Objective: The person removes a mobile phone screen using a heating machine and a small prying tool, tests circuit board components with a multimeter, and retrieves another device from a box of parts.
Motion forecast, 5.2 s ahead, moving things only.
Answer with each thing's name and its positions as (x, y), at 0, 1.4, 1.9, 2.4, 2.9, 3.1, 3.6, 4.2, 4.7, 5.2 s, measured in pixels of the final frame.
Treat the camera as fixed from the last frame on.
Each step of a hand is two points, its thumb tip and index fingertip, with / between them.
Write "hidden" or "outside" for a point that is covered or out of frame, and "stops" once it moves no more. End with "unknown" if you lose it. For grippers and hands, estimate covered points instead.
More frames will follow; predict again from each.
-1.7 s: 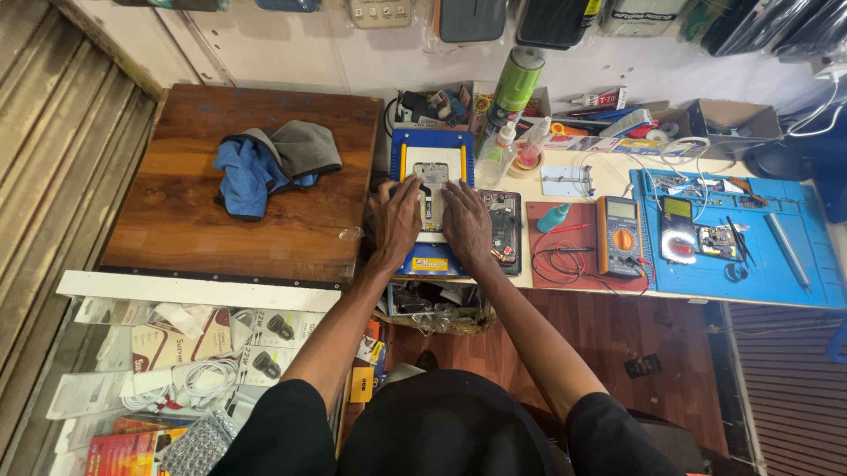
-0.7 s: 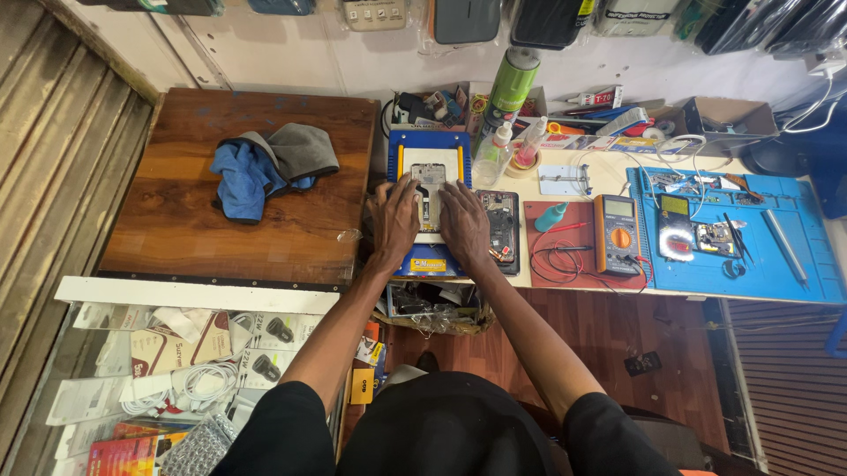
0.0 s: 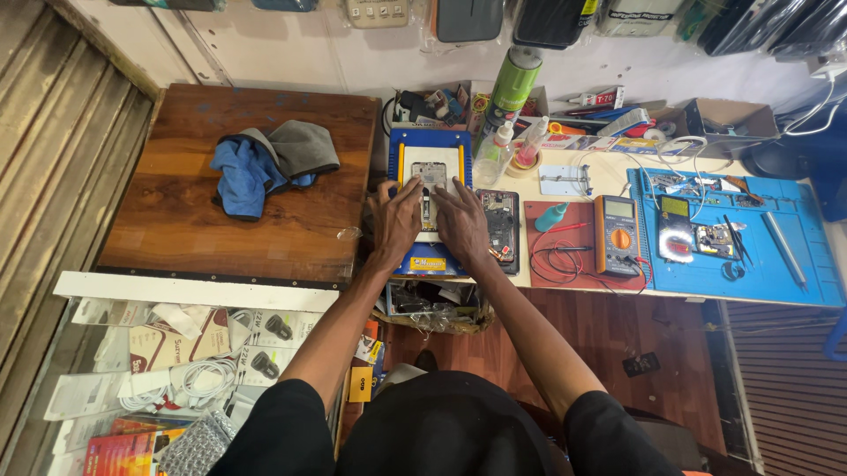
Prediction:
right hand: (443, 211)/(434, 193) (442, 212)/(434, 194) (443, 211)/(435, 193) (444, 210)/(437, 193) (445, 209)/(439, 193) (445, 209)/(439, 193) (445, 209)/(438, 193) (445, 208)/(437, 193) (445, 225)/(452, 199) (463, 285)/(466, 258)

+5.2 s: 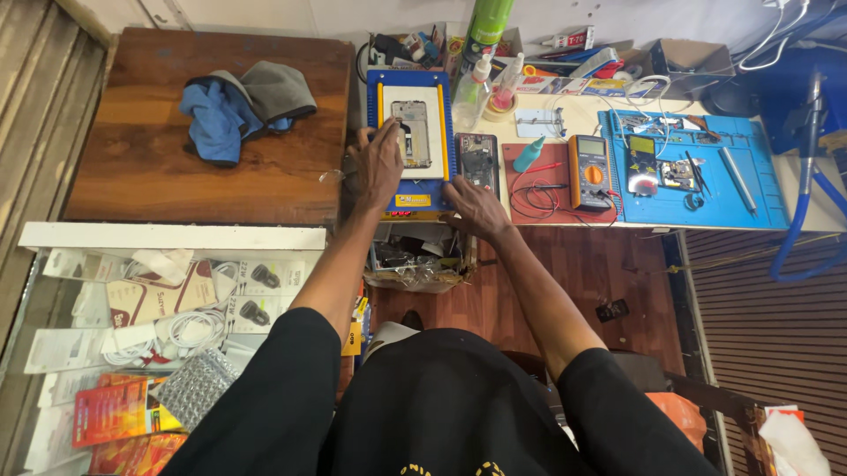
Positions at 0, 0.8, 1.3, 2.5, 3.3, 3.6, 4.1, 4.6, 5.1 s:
black phone screen with metal backing: (412, 134) (412, 134) (412, 134) (415, 126) (412, 110) (428, 113) (458, 127) (554, 194) (631, 211)
left hand: (395, 147)/(395, 124) (394, 159)/(397, 134) (433, 148)/(396, 118) (436, 144)/(392, 100) (424, 102)/(408, 112) (404, 104)/(435, 96) (437, 114)/(464, 105) (581, 199)/(575, 172) (661, 191)/(660, 194)
right hand: (447, 222)/(449, 193) (447, 211)/(448, 187) (435, 215)/(448, 188) (433, 183)/(440, 191) (441, 182)/(445, 192) (462, 131)/(458, 142) (505, 111)/(484, 115) (598, 185)/(579, 181) (671, 202)/(652, 208)

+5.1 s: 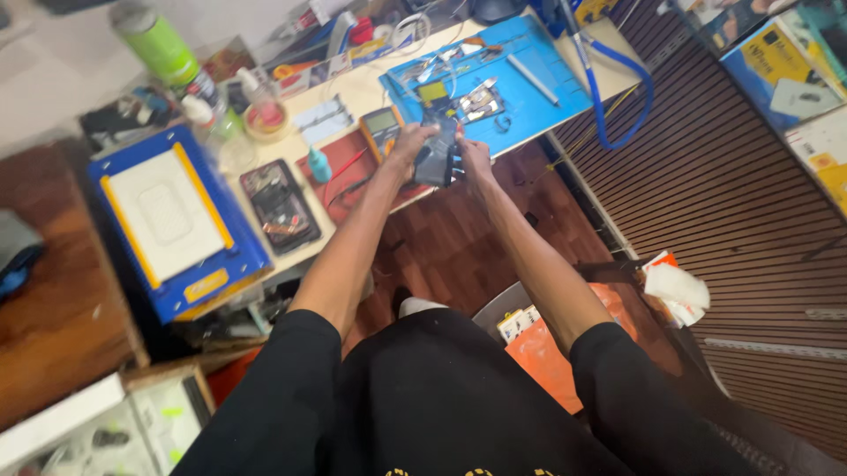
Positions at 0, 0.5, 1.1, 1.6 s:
black phone screen with metal backing: (435, 152) (465, 135) (445, 141) (445, 141)
left hand: (438, 127)/(444, 127) (464, 119)/(457, 114) (439, 181)/(435, 183) (470, 356)/(464, 370)
right hand: (457, 130)/(449, 142) (482, 122)/(478, 120) (524, 139)/(524, 144) (615, 246)/(611, 250)

